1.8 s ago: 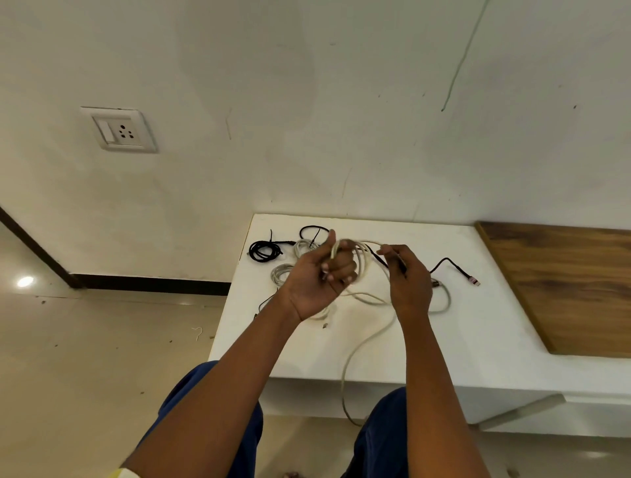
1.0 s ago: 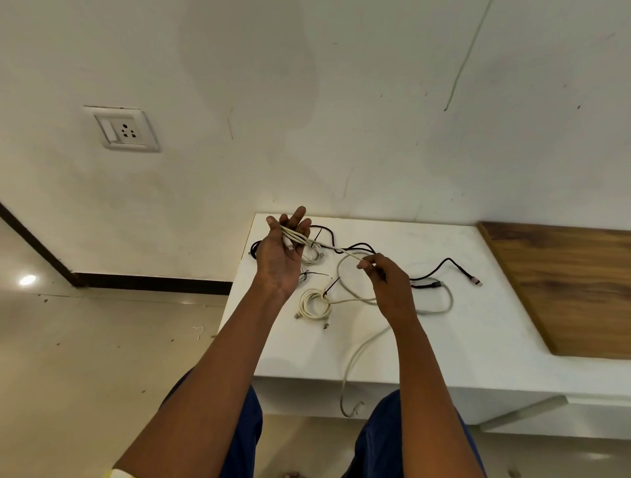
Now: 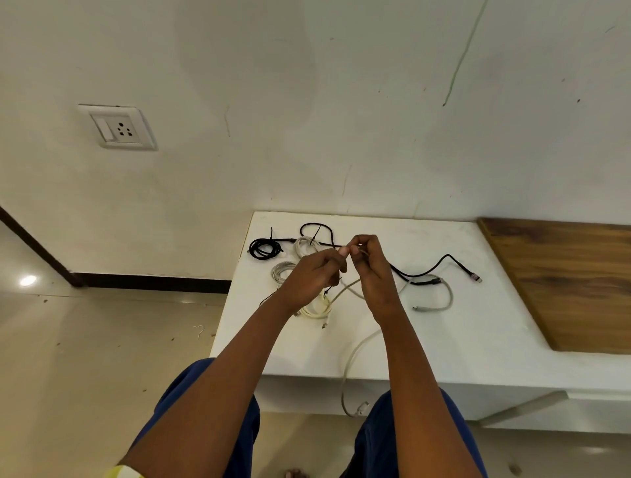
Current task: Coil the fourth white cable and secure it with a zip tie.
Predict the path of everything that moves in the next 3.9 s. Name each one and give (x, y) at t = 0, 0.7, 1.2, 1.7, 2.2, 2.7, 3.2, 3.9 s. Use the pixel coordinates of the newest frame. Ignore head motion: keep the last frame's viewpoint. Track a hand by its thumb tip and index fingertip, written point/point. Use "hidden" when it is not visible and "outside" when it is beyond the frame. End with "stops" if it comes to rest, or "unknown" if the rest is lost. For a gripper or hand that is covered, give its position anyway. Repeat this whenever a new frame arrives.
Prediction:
cream-white cable: (340, 262) (311, 234) (273, 239) (289, 244) (330, 271) (327, 272) (338, 275) (333, 277)
left hand: (344, 248)/(342, 274) (292, 215)/(299, 221) (250, 220)/(262, 220) (300, 247)/(303, 250) (324, 256)/(324, 281) (319, 246)/(326, 265) (334, 244)/(343, 264) (315, 264)/(324, 267)
right hand: (352, 249)/(349, 248) (338, 256)/(338, 258) (315, 276)/(313, 281) (322, 275)/(309, 273) (331, 268)/(335, 263) (341, 258)/(324, 250) (351, 252)/(342, 235) (344, 263)/(333, 251)

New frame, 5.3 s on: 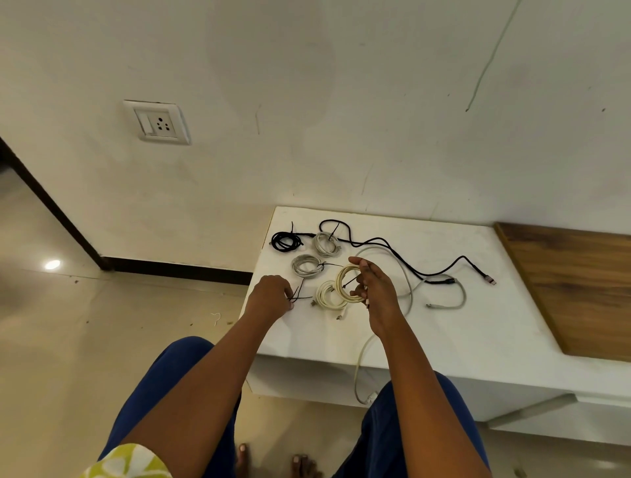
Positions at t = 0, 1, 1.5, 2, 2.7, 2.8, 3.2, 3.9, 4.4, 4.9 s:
cream-white cable: (350, 284) (345, 298) (355, 277) (358, 276) (357, 272) (357, 269) (353, 264) (350, 265) (357, 266) (368, 268)
black zip tie: (297, 291) (326, 267) (343, 264) (341, 266) (342, 261) (342, 261) (333, 263) hidden hidden (352, 259)
left hand: (292, 305)/(290, 297) (328, 263)/(327, 259) (335, 245)/(341, 267) (351, 273)/(348, 278) (350, 263)/(351, 267) (350, 263)/(350, 268) (347, 264)/(347, 274) (347, 261)/(348, 272) (352, 261)/(357, 266) (354, 260)/(355, 264)
right hand: (361, 263)/(347, 260) (335, 270)/(334, 270) (347, 256)/(347, 256) (349, 258)/(346, 257) (355, 251)/(352, 252) (366, 247)/(363, 247) (367, 260)/(367, 248) (358, 257)/(347, 254) (363, 254)/(357, 253) (380, 251)/(378, 252)

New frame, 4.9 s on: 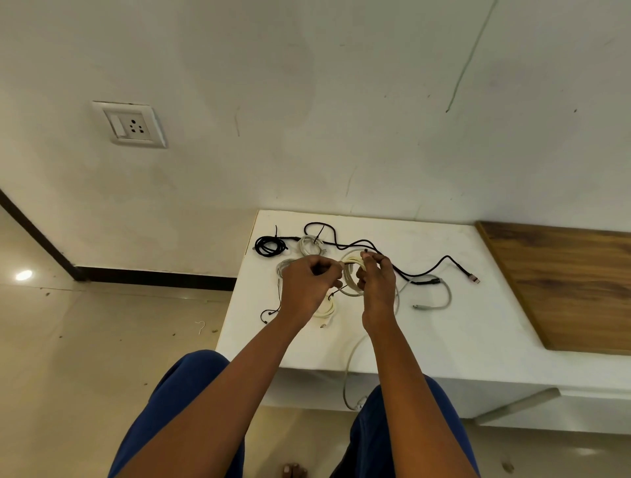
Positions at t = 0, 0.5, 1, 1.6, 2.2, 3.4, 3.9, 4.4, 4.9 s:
cream-white cable: (354, 272) (336, 283) (339, 284) (339, 289) (338, 289) (330, 289) (329, 288) (332, 290) (318, 279)
black zip tie: (337, 264) (332, 254) hidden hidden hidden (328, 260) (325, 261) (328, 262) (329, 250)
left hand: (340, 264)/(341, 268) (335, 252)/(333, 249) (330, 250)/(331, 244) (334, 256)/(333, 256) (334, 257)/(332, 261) (331, 256)/(331, 251) (322, 251)/(325, 248) (324, 257)/(329, 253) (283, 246)/(292, 241)
right hand: (365, 255)/(364, 256) (341, 257)/(333, 265) (342, 258)/(336, 269) (343, 257)/(340, 271) (342, 258)/(340, 269) (333, 260)/(329, 265) (330, 263)/(325, 269) (330, 262)/(321, 271) (332, 270)/(325, 266)

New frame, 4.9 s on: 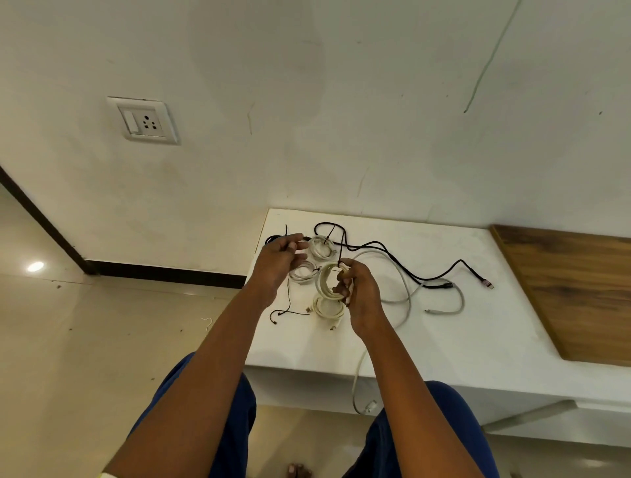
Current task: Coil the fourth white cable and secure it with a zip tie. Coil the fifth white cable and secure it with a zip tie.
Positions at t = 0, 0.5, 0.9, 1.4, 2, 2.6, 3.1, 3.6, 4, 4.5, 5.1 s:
cream-white cable: (330, 281) (278, 266) (259, 283) stops
grey-white cable: (408, 298) (408, 298) (408, 298) (408, 298) (408, 298) (408, 298) (408, 298) (380, 287) (375, 267) (361, 251) (333, 274)
black zip tie: (341, 251) (283, 242) (266, 264) stops
left hand: (295, 247)/(303, 242) (269, 261)/(268, 260) (245, 284)/(245, 280) (250, 267)/(249, 281) (283, 304)/(287, 295) (261, 319)/(272, 305) (354, 335)/(346, 325) (368, 321)/(372, 328) (346, 267)/(354, 273) (319, 237)/(322, 238) (271, 235)/(278, 234)
right hand: (344, 272)/(338, 268) (293, 266)/(285, 261) (280, 275)/(279, 277) (308, 274)/(306, 277) (297, 318)/(287, 305) (293, 327)/(284, 315) (384, 342)/(364, 329) (396, 283)/(400, 282) (400, 275)/(405, 278) (380, 265)/(376, 269) (357, 284)/(351, 289)

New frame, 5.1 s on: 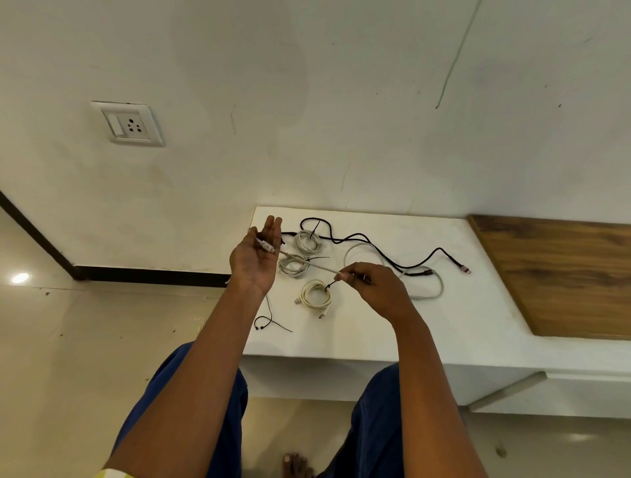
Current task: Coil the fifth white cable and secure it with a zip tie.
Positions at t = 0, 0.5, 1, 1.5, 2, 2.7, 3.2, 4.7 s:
grey-white cable: (317, 265) (343, 259) (349, 267) (335, 247) (315, 232) (320, 256) (349, 265) (318, 255)
left hand: (256, 229)/(262, 228) (330, 253)/(339, 262) (341, 243)/(344, 258) (319, 225)/(322, 232) (291, 211)/(290, 213) (307, 234)/(321, 243) (343, 240)/(346, 257) (318, 242)/(323, 253)
right hand: (339, 271)/(334, 277) (348, 255)/(345, 265) (361, 247)/(357, 264) (354, 249)/(354, 268) (354, 264)/(351, 277) (339, 253)/(333, 263) (356, 242)/(354, 258) (353, 245)/(349, 263)

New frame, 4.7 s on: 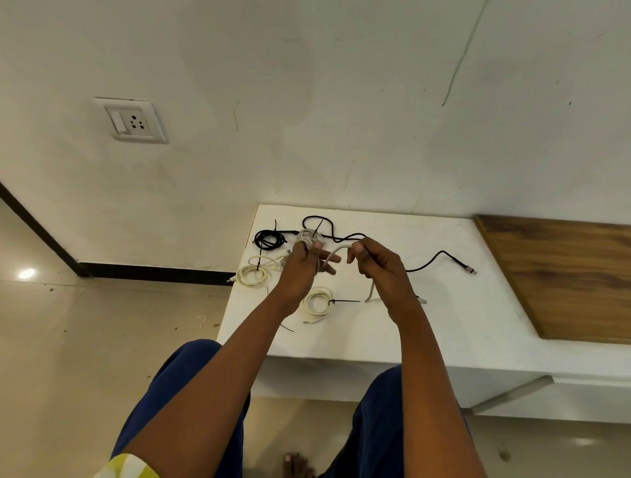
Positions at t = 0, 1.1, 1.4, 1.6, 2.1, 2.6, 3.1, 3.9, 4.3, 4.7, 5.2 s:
grey-white cable: (320, 254) (288, 231) (276, 242) (289, 247) (331, 272) (334, 255) (295, 254) (321, 279) (320, 279) (324, 280) (334, 270)
left hand: (320, 242)/(325, 252) (269, 212)/(267, 211) (263, 223)/(273, 222) (287, 229)/(302, 235) (337, 250)/(344, 274) (320, 227)/(326, 237) (289, 228)/(300, 229) (331, 254)/(330, 281) (325, 244)/(331, 279) (324, 245)/(329, 268) (335, 265)/(334, 245)
right hand: (356, 244)/(351, 263) (354, 253)/(353, 270) (335, 264)/(329, 275) (336, 263)/(324, 271) (356, 250)/(350, 254) (355, 253)/(346, 254) (329, 274)/(319, 270) (327, 277)/(330, 271) (323, 283)/(322, 256) (326, 269)/(323, 257) (340, 258)/(341, 252)

